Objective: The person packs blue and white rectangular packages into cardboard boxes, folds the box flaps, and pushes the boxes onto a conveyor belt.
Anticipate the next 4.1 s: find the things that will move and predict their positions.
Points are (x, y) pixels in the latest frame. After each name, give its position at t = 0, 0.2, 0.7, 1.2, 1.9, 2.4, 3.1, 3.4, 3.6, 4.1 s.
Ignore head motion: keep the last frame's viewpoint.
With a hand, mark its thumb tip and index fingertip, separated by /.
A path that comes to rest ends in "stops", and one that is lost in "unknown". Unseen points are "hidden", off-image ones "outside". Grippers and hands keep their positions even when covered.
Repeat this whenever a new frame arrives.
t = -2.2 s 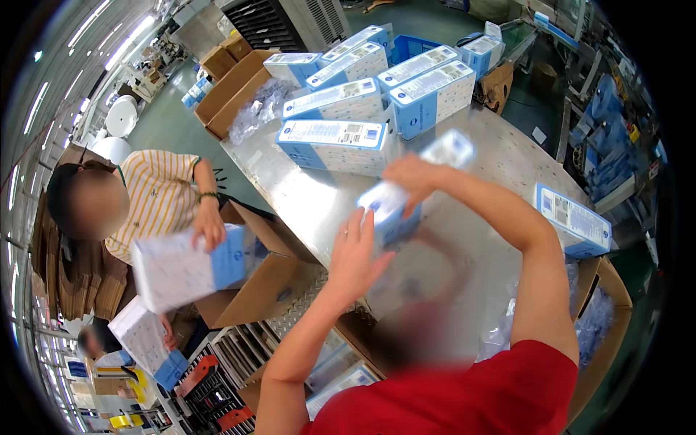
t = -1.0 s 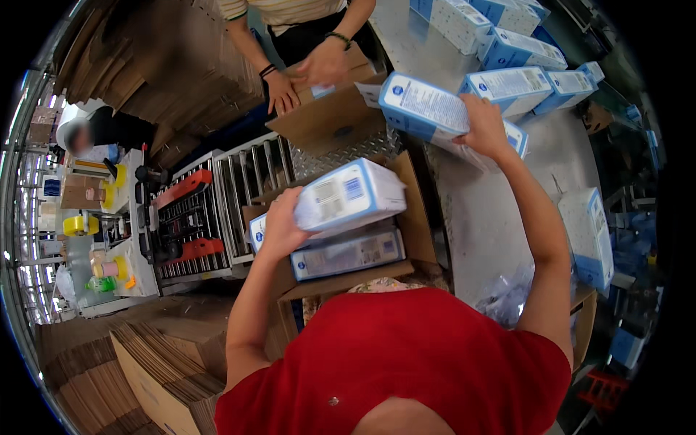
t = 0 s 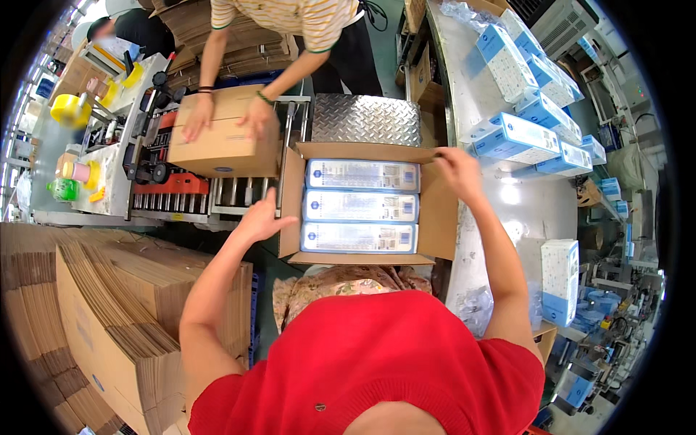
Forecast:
brown cardboard box: (364, 204) (379, 199) (361, 197) (343, 190) (238, 128) (222, 129) (222, 130) (204, 132) (197, 128) (57, 168)
left hand: (294, 219)/(278, 185) (353, 236)/(335, 192) (327, 208)/(318, 167) (329, 176)/(312, 152) (221, 114)/(210, 101) (228, 117)/(215, 104) (222, 112)/(209, 101) (219, 120)/(208, 110) (212, 137)/(196, 129) (201, 177)/(180, 170)
right hand: (438, 161)/(440, 151) (451, 190)/(463, 175) (405, 140)/(413, 130) (417, 189)/(430, 179) (302, 119)/(316, 111) (286, 114)/(300, 105) (264, 111)/(277, 99) (230, 112)/(242, 94) (186, 110)/(184, 92) (139, 340)/(129, 345)

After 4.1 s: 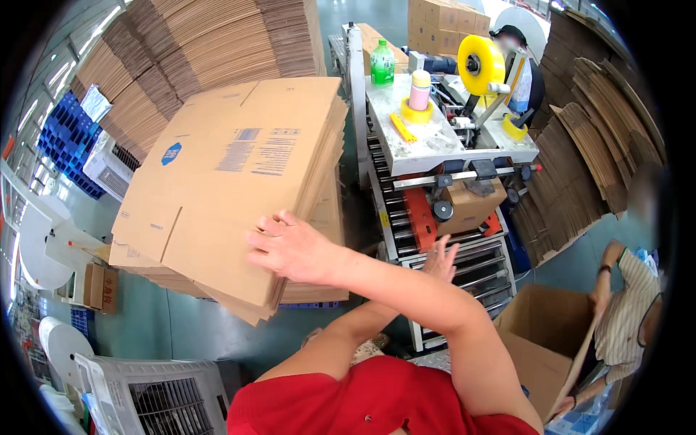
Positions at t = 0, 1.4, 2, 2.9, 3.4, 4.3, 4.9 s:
brown cardboard box: (228, 174) (482, 411) (504, 403) (479, 367) (464, 394) (449, 360) (409, 338)
left hand: (452, 267)/(457, 244) (526, 377)/(528, 371) (484, 367)/(508, 357) (484, 378)/(494, 371) (438, 338)/(431, 334) (446, 305)/(465, 283) (439, 321)/(452, 315)
right hand: (273, 266)/(262, 254) outside outside (531, 366)/(541, 361) outside (482, 417)/(510, 417) outside

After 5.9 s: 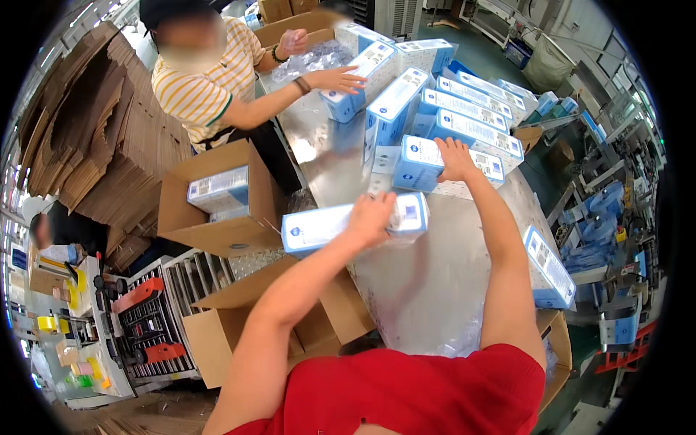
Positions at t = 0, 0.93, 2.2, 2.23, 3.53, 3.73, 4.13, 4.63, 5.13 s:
blue and white package: (355, 223) (304, 346) (314, 339) (314, 339) hidden hidden hidden hidden hidden
blue and white package: (447, 166) (268, 321) (301, 324) stops
blue and white package: (475, 137) (475, 137) (394, 237) (391, 238) (315, 355) (299, 357) stops
blue and white package: (462, 112) (462, 112) (448, 142) (446, 143) (282, 318) (278, 315) (288, 306) stops
small clear plastic piece: hidden hidden hidden hidden hidden hidden hidden (496, 319) (365, 322)
left hand: (387, 234)/(391, 196) (328, 349)/(326, 327) (392, 247)/(407, 225) (389, 245)/(403, 223) (311, 324)/(303, 312) (300, 348)/(296, 341) (277, 327)/(271, 300) (279, 332)/(273, 310) (327, 330)/(331, 312)
right hand: (442, 184)/(438, 142) (279, 327)/(258, 303) (457, 150)/(477, 132) (455, 153)/(475, 132) (296, 320)/(277, 307) (305, 309)/(294, 295) (353, 296)/(355, 285) (479, 328)/(491, 317) (374, 328)/(384, 328)

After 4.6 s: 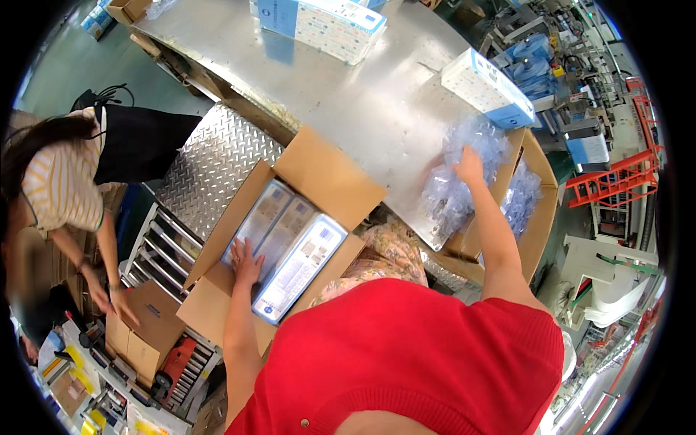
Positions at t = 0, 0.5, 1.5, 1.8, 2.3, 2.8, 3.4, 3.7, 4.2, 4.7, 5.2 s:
brown cardboard box: (281, 245) (281, 245) (281, 245) (281, 245) (281, 245) (281, 245) (281, 245) (275, 238) (272, 240) (273, 243) (164, 295)
blue and white package: (321, 24) (321, 24) (305, 20) (351, 76) (236, 119) (267, 246) (267, 250) (267, 250) (267, 250) hidden hidden
blue and white package: hidden hidden outside outside (299, 8) (289, 75) (232, 236) (239, 235) (239, 235) hidden hidden
small clear plastic piece: (468, 150) (348, 185) hidden hidden hidden hidden hidden hidden hidden hidden hidden
left hand: (262, 258)/(245, 240) (316, 210)/(309, 189) (295, 77)/(291, 47) (332, 101)/(339, 66) (212, 214)/(167, 174) (276, 259)/(255, 232) (254, 293)/(230, 281) (251, 320)/(221, 309) (318, 305)/(284, 269) (251, 262)/(221, 268) (146, 286)/(129, 282)
right hand: (455, 164)/(462, 150) (361, 186)/(371, 183) (329, 52)/(325, 11) (338, 37)/(333, 12) (329, 35)/(329, 4) (320, 83)/(294, 42) (251, 229)/(224, 225) (314, 126)/(313, 110) (290, 225)/(271, 211) (295, 177)/(299, 165) (189, 232)/(189, 206)

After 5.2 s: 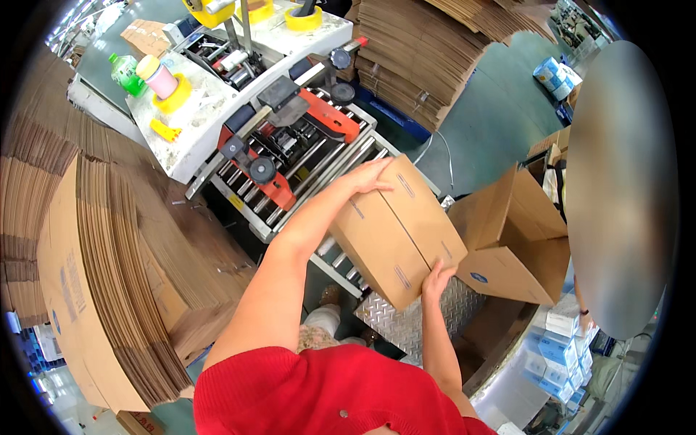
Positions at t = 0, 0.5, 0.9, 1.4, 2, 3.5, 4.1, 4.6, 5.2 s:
brown cardboard box: (397, 231) (335, 156) (264, 176) (264, 176) hidden hidden hidden hidden hidden
brown cardboard box: (71, 288) (71, 288) (71, 288) (80, 322) outside (453, 353) (421, 339) (449, 331) (436, 339)
left hand: (392, 189)/(392, 159) (366, 150)/(360, 126) (366, 210)/(354, 181) (302, 276)/(292, 256) unknown
right hand: (440, 261)/(457, 260) (399, 171)/(419, 171) (290, 162)/(293, 134) (150, 367)/(139, 365) unknown

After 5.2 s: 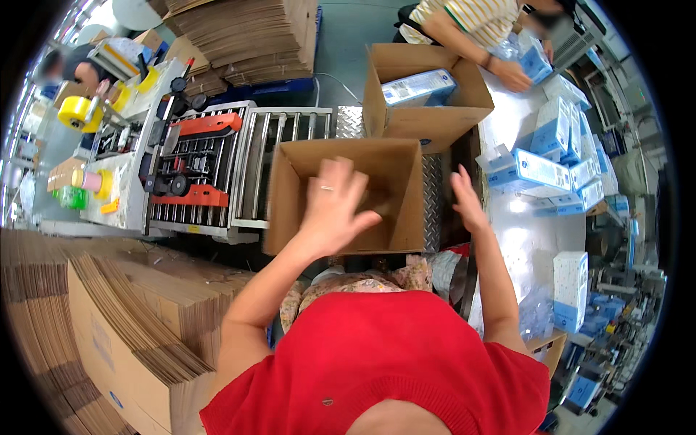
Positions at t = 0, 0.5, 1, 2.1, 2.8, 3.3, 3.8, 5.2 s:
brown cardboard box: (346, 196) (361, 221) (401, 227) stops
blue and white package: (527, 174) (527, 174) (523, 173) (558, 197) (389, 249) (414, 246) (414, 246) hidden
blue and white package: hidden hidden (586, 198) (562, 265) (400, 215) (391, 221) (386, 226) (386, 226)
blue and white package: hidden hidden hidden (577, 203) (577, 203) (579, 213) (541, 192) (392, 259)
blue and white package: hidden hidden hidden (588, 176) (588, 176) (588, 176) (588, 176) (545, 141)
left hand: (361, 216)/(349, 179) (272, 208)/(265, 196) (375, 147)/(375, 115) (507, 182)/(531, 158) (390, 257)/(395, 235) (414, 235)/(419, 220) (520, 206)/(536, 181) (412, 237)/(406, 222)
right hand: (449, 179)/(457, 168) (439, 210)/(444, 192) (521, 191)/(530, 163) (545, 228)/(560, 216) (405, 223)/(399, 200) (569, 207)/(573, 191) (540, 177)/(545, 156) (558, 188)/(571, 164)

